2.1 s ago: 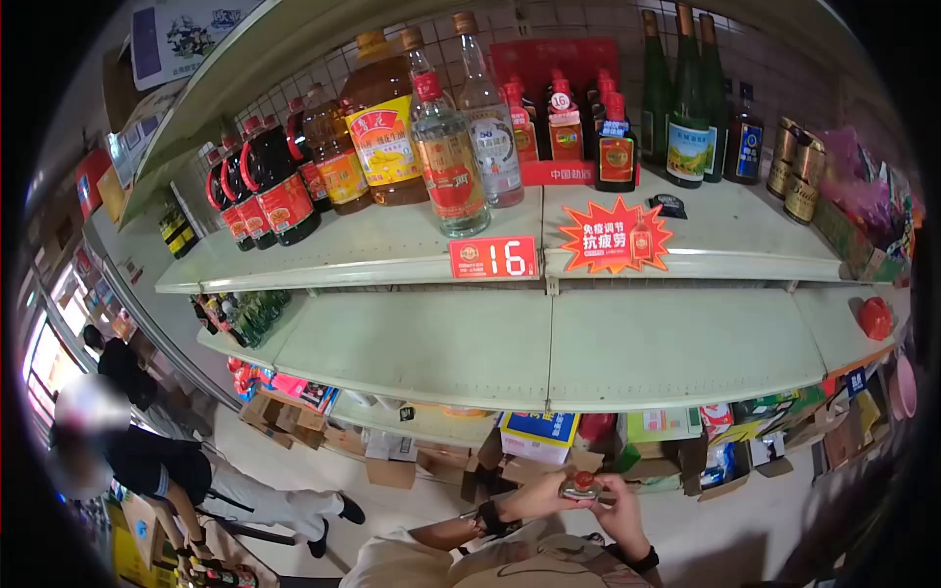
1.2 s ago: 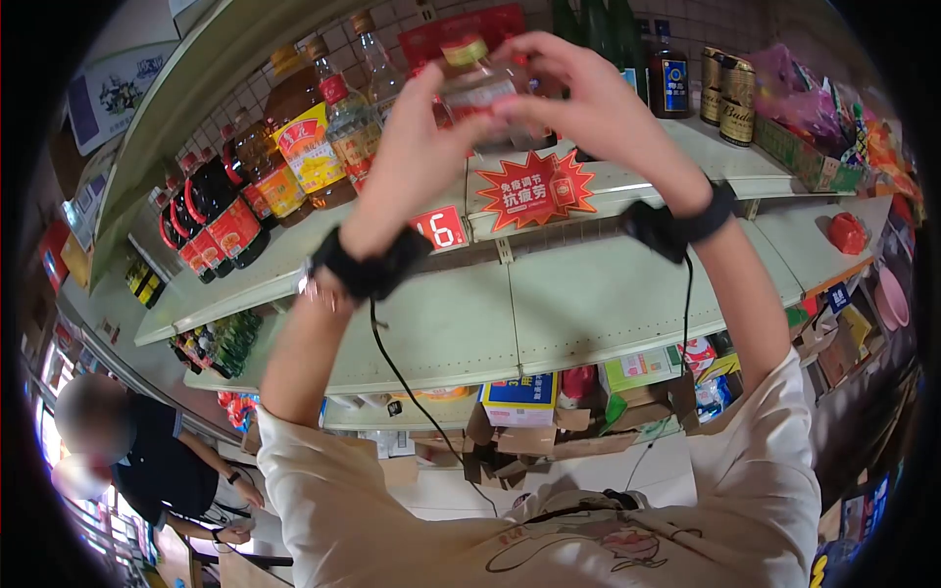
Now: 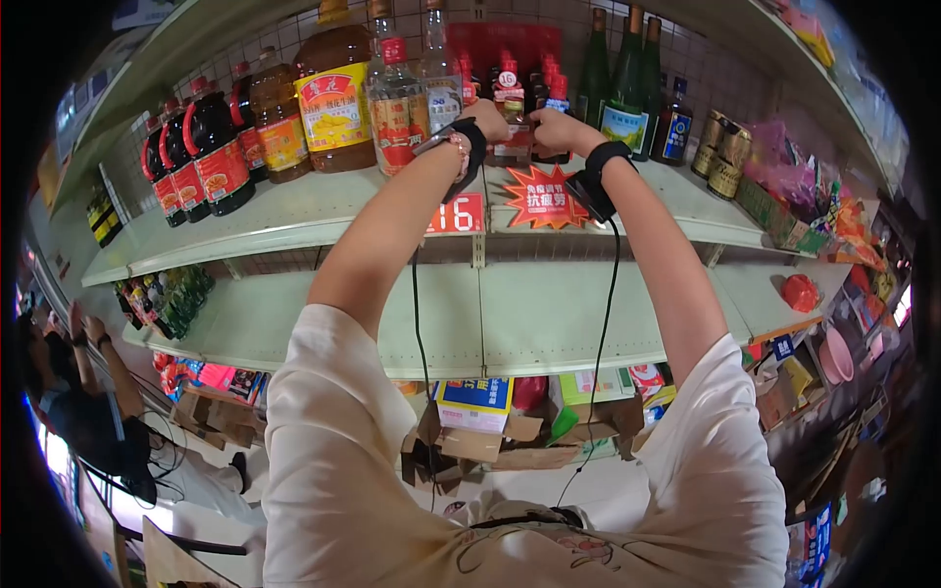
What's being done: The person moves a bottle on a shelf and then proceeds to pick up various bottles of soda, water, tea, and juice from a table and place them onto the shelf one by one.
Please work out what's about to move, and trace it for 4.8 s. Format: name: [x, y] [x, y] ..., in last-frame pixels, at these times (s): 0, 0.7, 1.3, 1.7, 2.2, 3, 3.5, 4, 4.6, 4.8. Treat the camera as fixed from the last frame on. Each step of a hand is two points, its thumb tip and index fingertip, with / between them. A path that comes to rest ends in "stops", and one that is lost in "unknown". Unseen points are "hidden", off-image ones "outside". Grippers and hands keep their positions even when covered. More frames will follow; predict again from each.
left hand: [504, 139]/[492, 133] [572, 283]/[575, 265] [695, 405]/[703, 395] [721, 484]/[729, 478] [754, 559]/[758, 557] [696, 560]/[693, 566] [718, 554]/[716, 558] [708, 582]/[704, 579] outside outside
right hand: [529, 137]/[521, 132] [515, 339]/[486, 310] [659, 425]/[672, 407] [767, 457]/[765, 456] [827, 537]/[842, 526] [751, 539]/[747, 542] [763, 529]/[746, 539] [728, 584]/outside outside outside

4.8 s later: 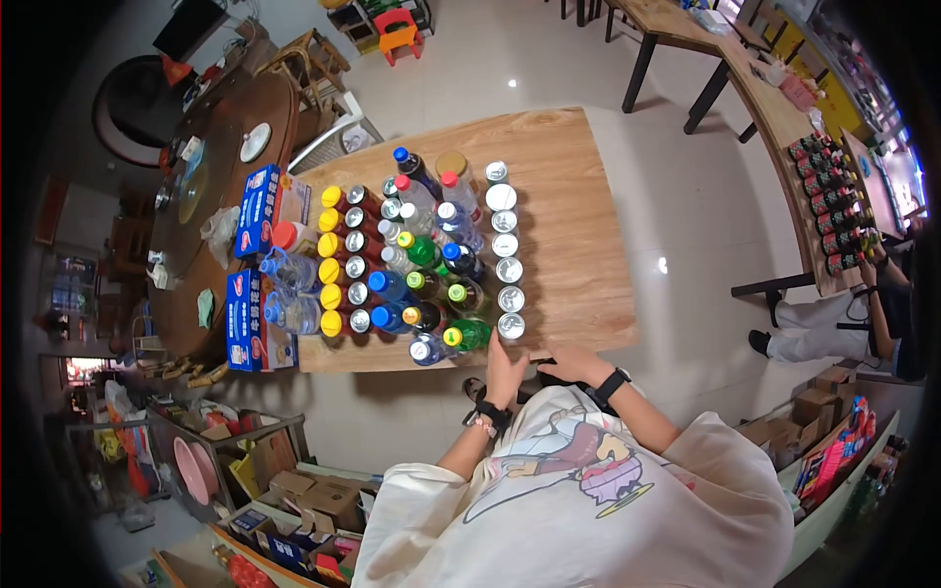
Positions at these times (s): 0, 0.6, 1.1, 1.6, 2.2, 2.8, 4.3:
green Sprite bottle with yellow cap: [468, 338] [468, 338] [468, 338] [468, 338] [468, 338] [468, 338] [523, 458]
left hand: [527, 355]/[494, 329] [526, 333]/[500, 321] [509, 421]/[496, 416] [505, 423]/[499, 423] [518, 399]/[511, 399] [514, 392]/[511, 390] [521, 469]/[504, 461]
right hand: [539, 369]/[543, 347] [538, 356]/[532, 337] [542, 365]/[541, 351] [546, 372]/[548, 357] [553, 370]/[543, 352] [562, 365]/[554, 355] [539, 467]/[503, 456]

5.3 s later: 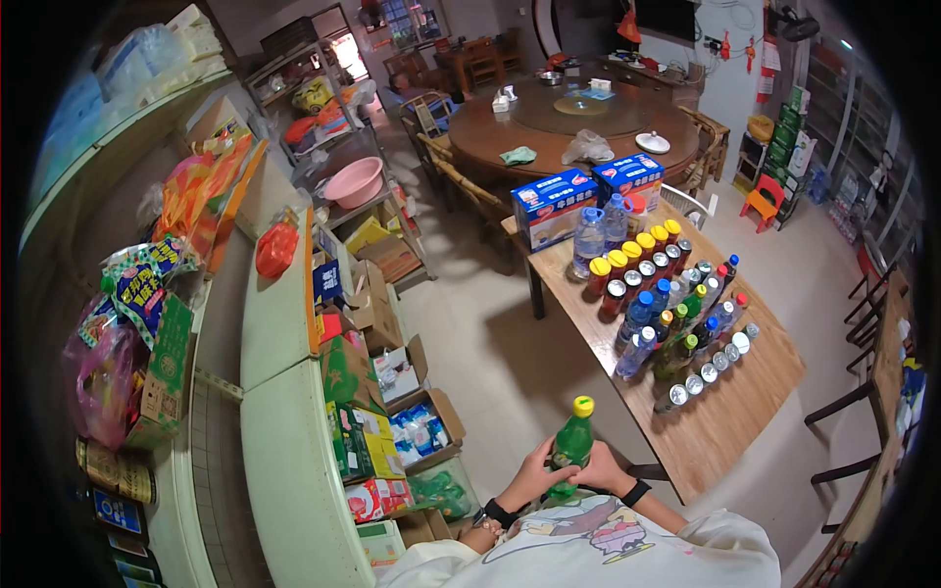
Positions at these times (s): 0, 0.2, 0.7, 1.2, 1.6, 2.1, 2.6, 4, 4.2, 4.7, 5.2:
green Sprite bottle with yellow cap: [570, 448] [569, 457] [555, 469] [502, 492] [430, 509] [360, 556] [355, 572] hidden hidden hidden hidden
left hand: [577, 468]/[566, 436] [582, 478]/[571, 444] [569, 490]/[554, 455] [517, 510]/[497, 477] [452, 517]/[421, 502] [387, 544]/[363, 547] [387, 552]/[358, 560] unknown
right hand: [565, 482]/[564, 448] [563, 490]/[565, 452] [551, 503]/[551, 466] [510, 524]/[501, 490] [462, 532]/[438, 506] [408, 555]/[364, 549] [403, 564]/[355, 564] unknown

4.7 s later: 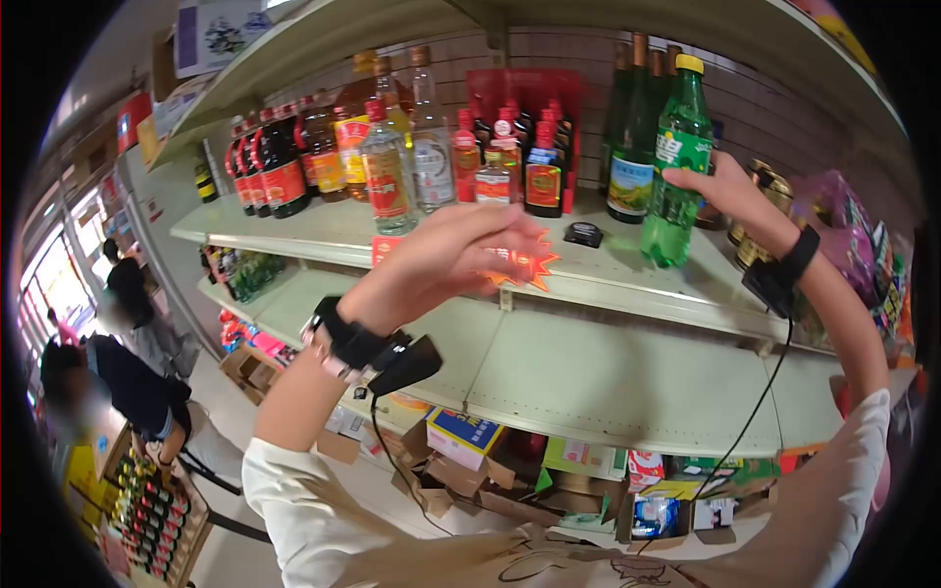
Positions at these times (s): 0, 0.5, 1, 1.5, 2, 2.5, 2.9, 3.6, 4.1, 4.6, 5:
green Sprite bottle with yellow cap: [678, 165] [716, 167] [755, 320] [650, 434] [624, 339] [632, 328] [635, 332] [635, 316] stops
left hand: [511, 204]/[532, 233] [686, 220]/[669, 204] [738, 396]/[734, 341] [652, 452]/[651, 440] [631, 351]/[632, 335] [636, 344]/[636, 325] [640, 356]/[621, 333] outside outside outside outside
right hand: [667, 173]/[668, 169] [702, 174]/[704, 170] [739, 374]/[750, 311] [656, 445]/[664, 438] [629, 361]/[639, 338] [642, 346]/[643, 338] [649, 404]/[663, 394] outside outside outside outside

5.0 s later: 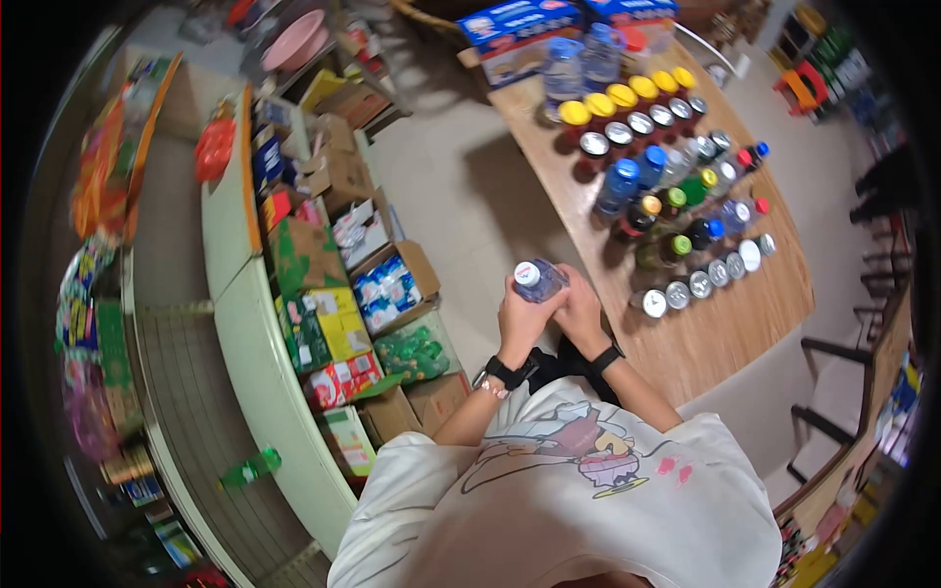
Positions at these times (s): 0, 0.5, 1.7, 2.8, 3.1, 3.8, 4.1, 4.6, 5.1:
clear bluish water bottle with white cap: [538, 282] [378, 406] [257, 472] [256, 471] [256, 471] hidden hidden hidden hidden
left hand: [561, 293]/[529, 277] [389, 410]/[371, 387] [255, 466]/[249, 469] [394, 405]/[388, 386] [456, 389]/[457, 369] [603, 266]/[604, 246] [629, 222]/[625, 209] [585, 204]/[591, 167] [452, 230]/[503, 182]
right hand: [547, 304]/[561, 265] [394, 423]/[374, 381] [288, 469]/[265, 454] [369, 369]/[360, 358] [457, 334]/[454, 318] [637, 247]/[656, 221] [643, 233]/[666, 207] [635, 228]/[656, 200] [632, 226]/[650, 205]

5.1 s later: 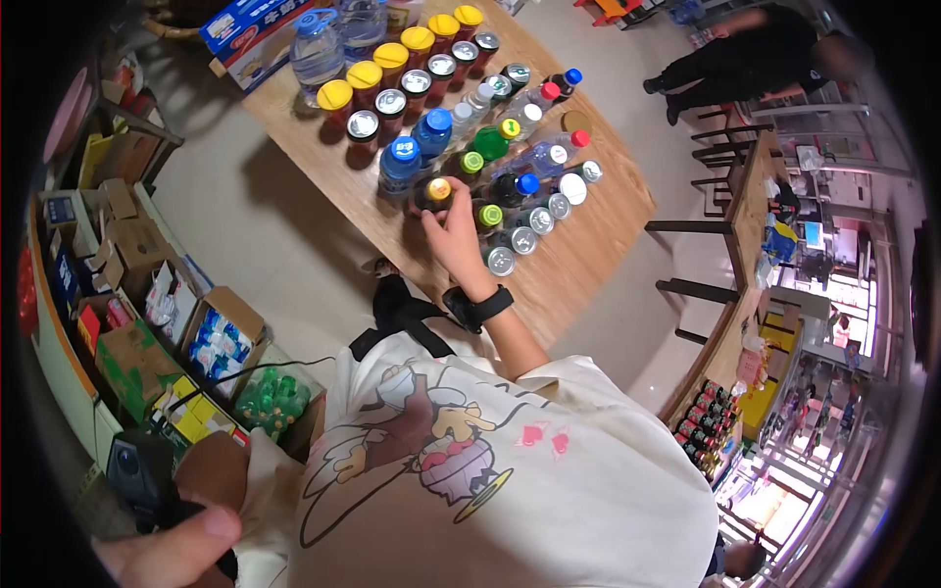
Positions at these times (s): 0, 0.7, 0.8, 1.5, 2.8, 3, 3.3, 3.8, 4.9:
dark tea bottle with orange-yellow cap: [432, 198] [378, 267] [348, 308] [263, 396] [262, 400] [264, 403] [265, 404] [270, 420] [292, 498]
left hand: outside/[220, 584] [364, 309]/[345, 259] [368, 334]/[341, 290] [307, 398]/[284, 385] [306, 413]/[278, 399] [307, 416]/[280, 403] [308, 420]/[282, 406] [312, 433]/[286, 422] [323, 511]/[301, 511]
right hand: [426, 215]/[443, 182] [363, 283]/[367, 261] [338, 336]/[331, 312] [262, 442]/[227, 398] [280, 445]/[245, 402] [282, 447]/[248, 404] [287, 448]/[246, 394] [291, 460]/[246, 402] [313, 543]/[265, 526]

